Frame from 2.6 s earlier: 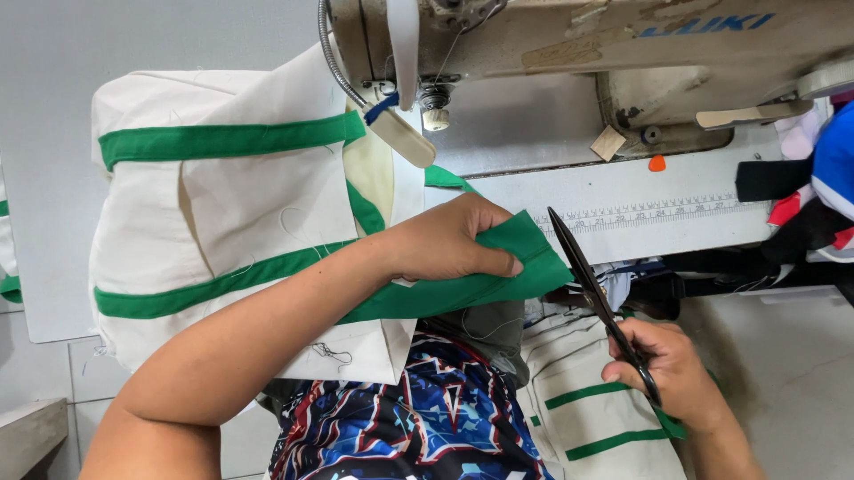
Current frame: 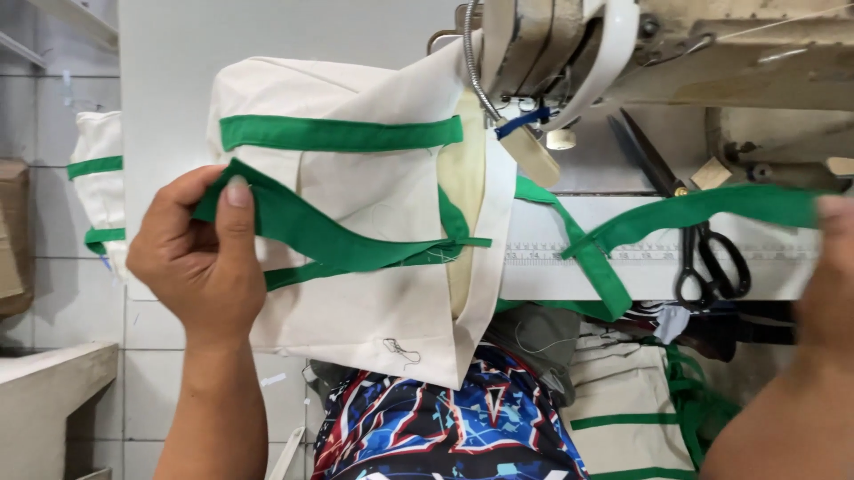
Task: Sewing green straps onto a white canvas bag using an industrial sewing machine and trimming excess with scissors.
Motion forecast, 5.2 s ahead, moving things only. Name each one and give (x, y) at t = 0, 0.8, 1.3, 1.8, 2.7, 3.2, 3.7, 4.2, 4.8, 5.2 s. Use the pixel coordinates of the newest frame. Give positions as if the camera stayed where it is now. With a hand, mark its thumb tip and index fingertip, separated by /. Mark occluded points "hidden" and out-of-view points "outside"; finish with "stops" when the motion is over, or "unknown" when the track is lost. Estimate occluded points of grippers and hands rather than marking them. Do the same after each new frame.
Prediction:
white canvas bag with green trim: (358, 200) (358, 200) (347, 195) (342, 189) (347, 196) stops
green fabric strap: (327, 243) (467, 322) (459, 256) (461, 260) (470, 248) (474, 245) stops
left hand: (231, 185)/(222, 174) (487, 309)/(505, 224) (468, 163)/(457, 171) (474, 181)/(470, 177) (486, 176)/(485, 142) (481, 184)/(478, 151) (490, 183)/(478, 144) (489, 183)/(479, 145) (485, 184)/(479, 141) (482, 182)/(485, 147)
right hand: (836, 198)/(813, 216) (482, 293)/(488, 293) (491, 200)/(504, 185) (497, 202)/(505, 183) (503, 199)/(500, 179) (505, 199)/(501, 175) (506, 194)/(502, 173) (501, 196)/(493, 174) (496, 197)/(484, 180) (498, 196)/(486, 190)

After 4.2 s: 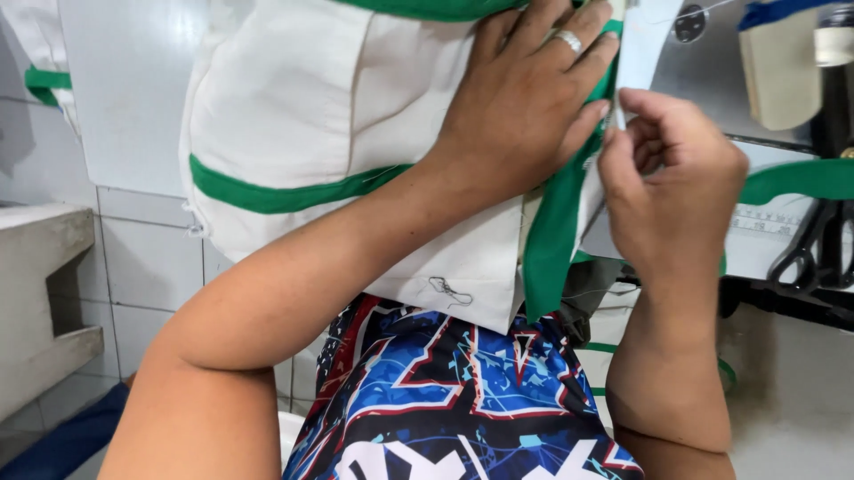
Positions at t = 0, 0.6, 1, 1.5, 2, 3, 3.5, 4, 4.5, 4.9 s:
white canvas bag with green trim: (394, 91) (401, 88) (411, 85) (411, 85) (414, 84) (412, 70) (403, 58) (422, 70) (427, 99) (418, 103)
green fabric strap: (563, 187) (567, 191) (570, 187) (575, 184) (572, 186) (578, 166) (574, 158) (586, 149) stops
left hand: (602, 103)/(611, 41) (599, 105)/(615, 34) (596, 102)/(624, 46) (598, 107)/(625, 44) (597, 105)/(627, 44) (598, 106)/(628, 36) (599, 100)/(617, 39) (559, 204)/(589, 79) (527, 203)/(477, 189) (469, 230)/(484, 131)
right hand: (621, 127)/(620, 93) (615, 128)/(604, 100) (619, 128)/(604, 115) (623, 124)/(605, 111) (625, 121)/(607, 114) (631, 115)/(618, 104) unknown

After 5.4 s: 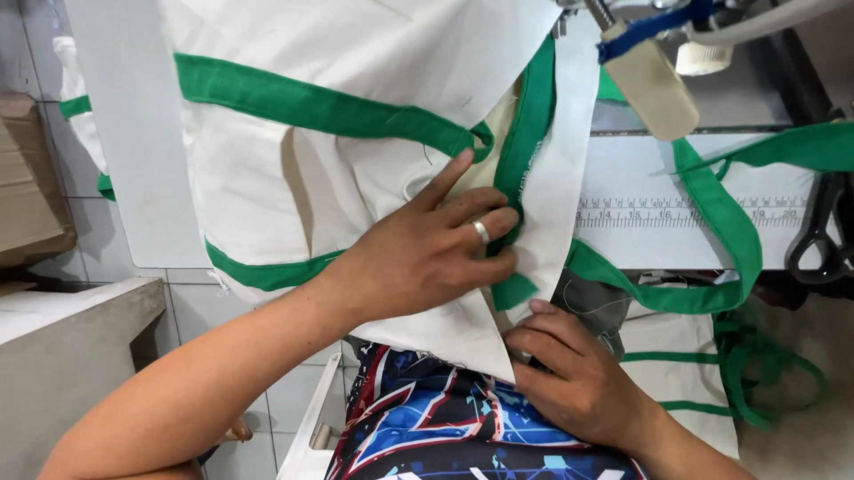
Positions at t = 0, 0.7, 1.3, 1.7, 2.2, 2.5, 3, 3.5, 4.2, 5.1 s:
green fabric strap: (515, 167) (511, 171) (515, 173) (512, 178) (513, 177) (526, 138) (530, 184) (527, 187) (520, 190) (520, 189)
left hand: (493, 241)/(505, 256) (509, 254)/(474, 275) (526, 279)/(513, 279) (517, 288)/(514, 290) (517, 287)/(526, 298) (512, 202)/(535, 185) (519, 207)/(528, 167) (519, 247)/(519, 178) (510, 243)/(531, 172) (513, 252)/(553, 146)
right hand: (516, 368)/(508, 368) (518, 388)/(496, 372) (557, 327)/(563, 306) (534, 256)/(551, 238) (536, 244)/(550, 236) (547, 251)/(552, 226) (547, 246)/(546, 222) (545, 249)/(537, 222) (532, 255)/(526, 217) (627, 112)/(590, 63)

